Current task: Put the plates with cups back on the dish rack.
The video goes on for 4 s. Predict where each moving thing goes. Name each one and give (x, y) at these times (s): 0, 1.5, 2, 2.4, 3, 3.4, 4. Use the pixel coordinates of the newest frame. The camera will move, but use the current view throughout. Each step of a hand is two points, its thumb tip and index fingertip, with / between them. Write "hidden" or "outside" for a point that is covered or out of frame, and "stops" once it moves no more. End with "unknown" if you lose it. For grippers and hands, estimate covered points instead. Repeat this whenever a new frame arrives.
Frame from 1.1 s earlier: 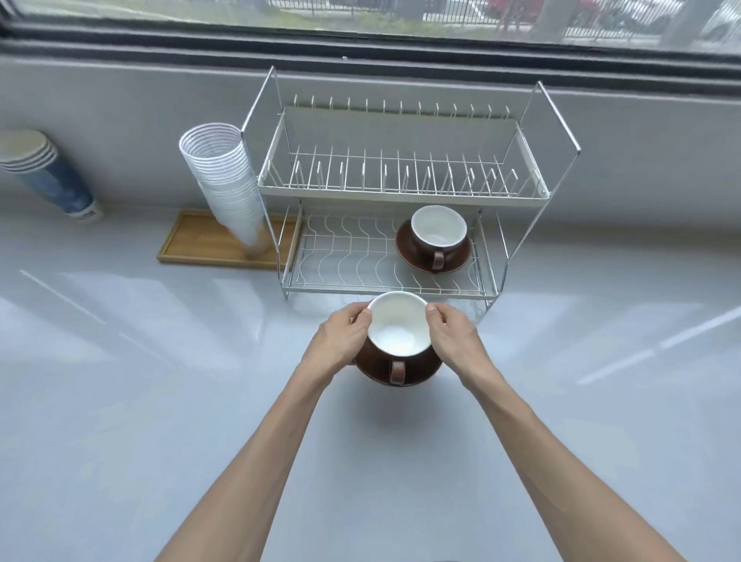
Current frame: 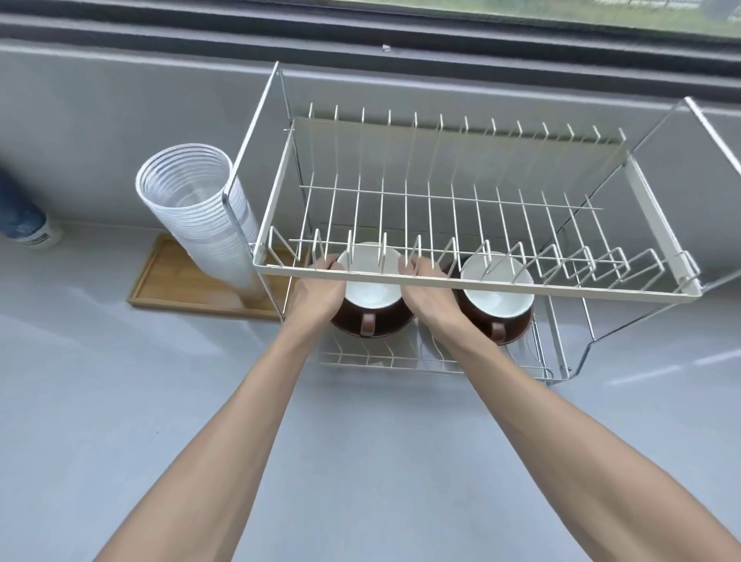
left hand: (340, 264)/(347, 267) (475, 294)/(457, 308) (472, 286)/(462, 285) (464, 294)/(458, 294) (451, 298)/(448, 280) (368, 280)/(356, 266) (339, 280)/(335, 283)
right hand: (406, 255)/(401, 272) (511, 295)/(514, 305) (534, 290)/(519, 299) (537, 294)/(527, 286) (498, 283)/(500, 266) (411, 272)/(409, 260) (409, 278)/(398, 290)

